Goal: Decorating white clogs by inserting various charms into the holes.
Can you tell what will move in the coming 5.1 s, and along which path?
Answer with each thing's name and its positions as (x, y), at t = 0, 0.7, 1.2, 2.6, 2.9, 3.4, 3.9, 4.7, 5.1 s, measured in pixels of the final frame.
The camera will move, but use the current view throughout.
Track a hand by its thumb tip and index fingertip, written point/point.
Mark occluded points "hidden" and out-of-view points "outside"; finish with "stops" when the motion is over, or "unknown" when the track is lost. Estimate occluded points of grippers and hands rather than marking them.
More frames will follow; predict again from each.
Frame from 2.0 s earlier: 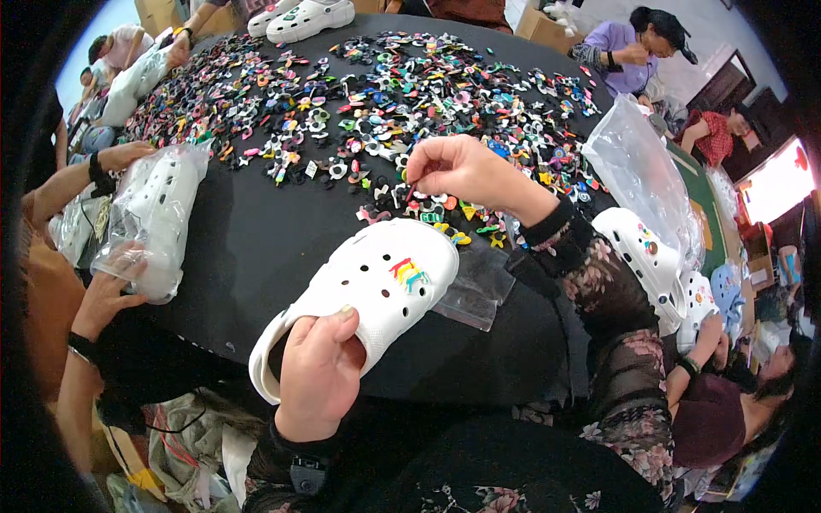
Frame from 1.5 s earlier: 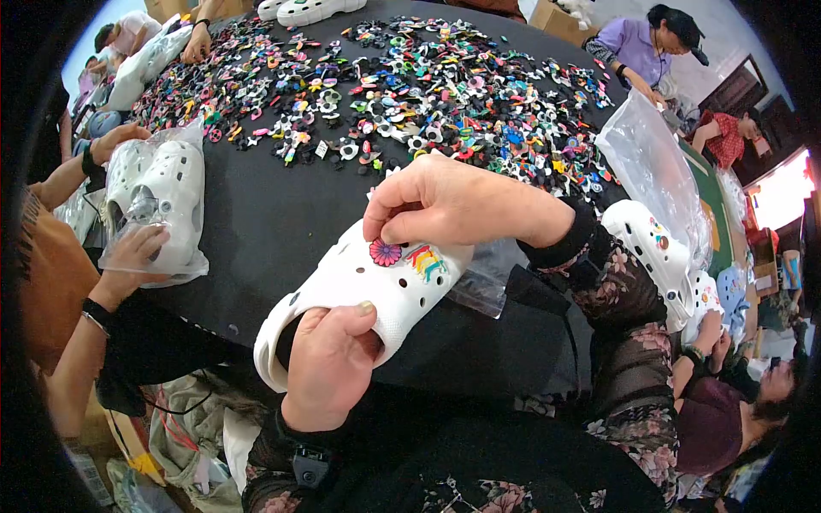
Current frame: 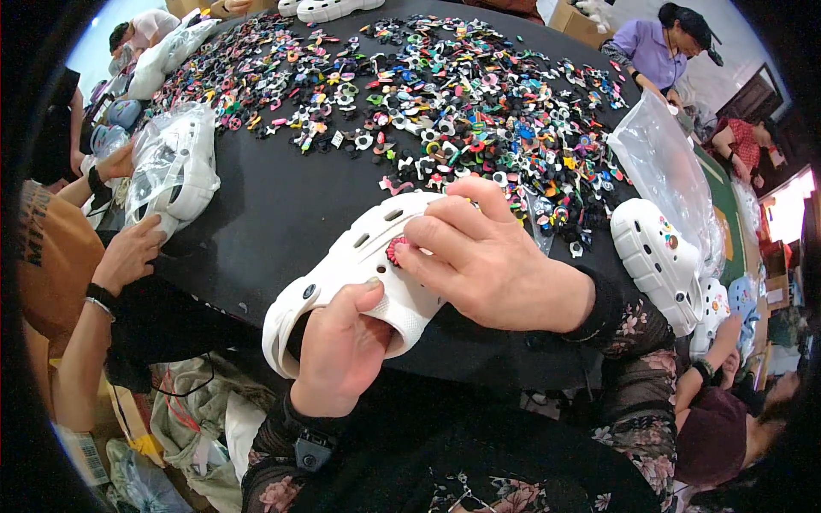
white clog with rainbow charm: (366, 269) (365, 273) (361, 237) (364, 232) (363, 228) (365, 228) (344, 225) (326, 241) (325, 242)
pink flower charm: (398, 251) (405, 259) (358, 212) (356, 198) (355, 185) (352, 184) (318, 176) (306, 201) (303, 203)
left hand: (375, 284)/(388, 238) (391, 295)/(394, 254) (323, 243)/(350, 207) (323, 231)/(348, 220) (345, 243)/(355, 232) (341, 235)/(351, 227) (286, 227)/(301, 218) (294, 252)/(302, 237) (294, 254)/(302, 239)
right hand: (425, 277)/(416, 255) (440, 293)/(425, 266) (521, 200)/(491, 198) (494, 203)/(483, 191) (476, 223)/(459, 200) (506, 195)/(497, 180) (502, 187)/(502, 184) (463, 198)/(454, 187) (474, 194)/(467, 178)

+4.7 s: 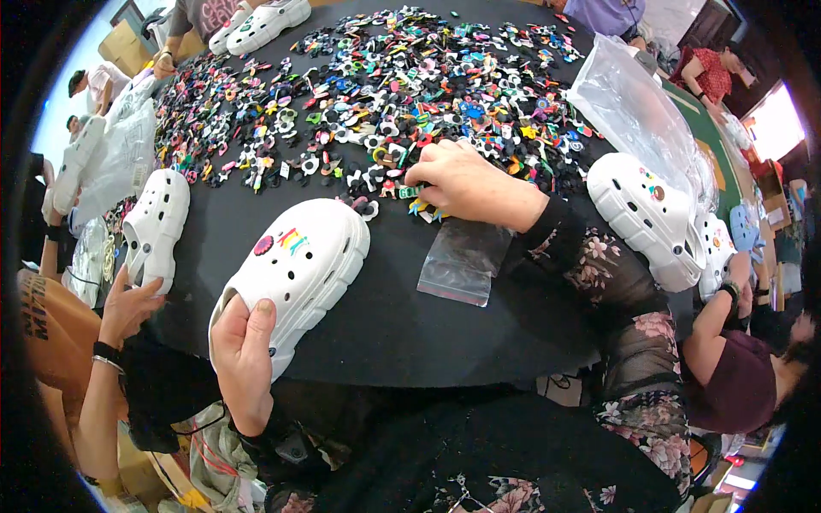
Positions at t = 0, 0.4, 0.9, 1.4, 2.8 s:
left hand: (263, 299)/(270, 280) (264, 301)/(271, 282) (271, 299)/(282, 291) (273, 297)/(281, 293) (588, 107)/(595, 109)
right hand: (425, 195)/(413, 187) (435, 189)/(424, 173) (416, 190)/(417, 184) (404, 172)/(406, 166) (537, 175)/(530, 168)

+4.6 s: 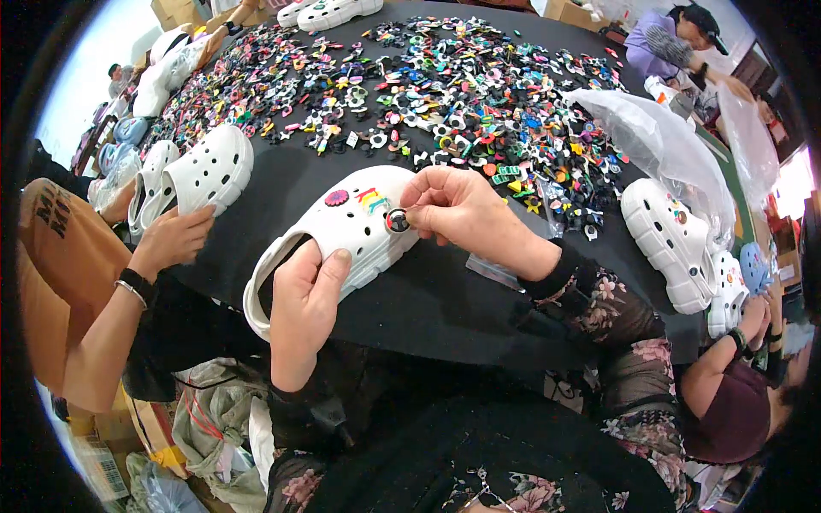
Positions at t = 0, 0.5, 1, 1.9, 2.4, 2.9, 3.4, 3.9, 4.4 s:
round black and red charm: (398, 221) (394, 219) (375, 234) (379, 211) (381, 211) (372, 219) (363, 230) (371, 213) (390, 204)
left hand: (342, 249)/(344, 258) (338, 245)/(344, 247) (345, 251)/(349, 250) (348, 245)/(337, 266) (349, 244)/(335, 268) (346, 239)/(336, 262) (344, 243)/(333, 269) (339, 240)/(341, 258) (368, 233)/(367, 254)
right hand: (407, 218)/(402, 209) (405, 215)/(402, 208) (383, 221)/(375, 217) (388, 228)/(382, 211) (388, 231)/(385, 217) (386, 236)/(373, 219) (391, 261)/(367, 227) (378, 233)/(382, 222) (402, 215)/(399, 209)

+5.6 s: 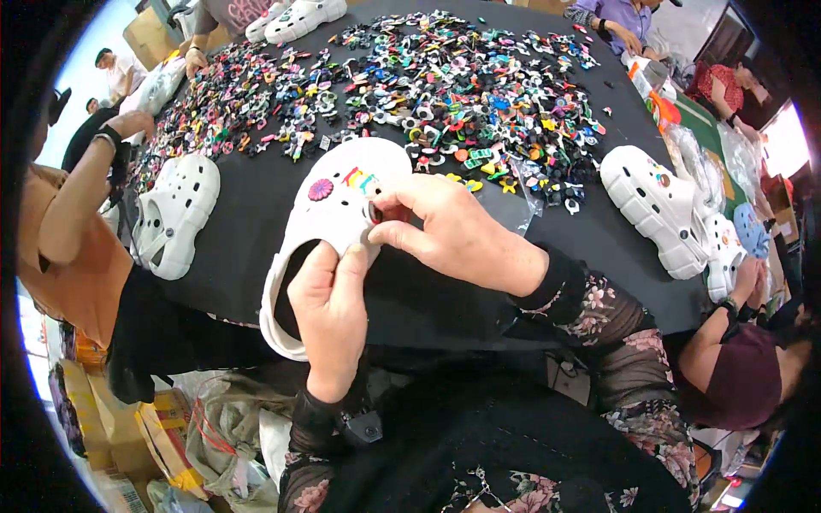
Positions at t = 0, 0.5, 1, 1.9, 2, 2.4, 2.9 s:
white clog with rainbow charm: (333, 224) (351, 225) (356, 233) (406, 202) (416, 199) (453, 191) (530, 184)
pink flower charm: (321, 190) (349, 187) (362, 190) (357, 159) (369, 155) (412, 145) (498, 139)
round black and red charm: (375, 213) (397, 210) (401, 221) (402, 186) (412, 183) (452, 174) (537, 157)
left hand: (356, 245)/(366, 249) (355, 227)/(365, 226) (370, 241)/(381, 237) (323, 208)/(348, 185) (334, 203)/(359, 182) (379, 191)/(407, 172) (475, 172)/(511, 160)
right hand: (380, 229)/(383, 212) (401, 225)/(405, 215) (421, 256)/(404, 220) (484, 207)/(471, 185) (491, 212)/(482, 185) (509, 240)/(520, 186) (507, 299)/(555, 204)

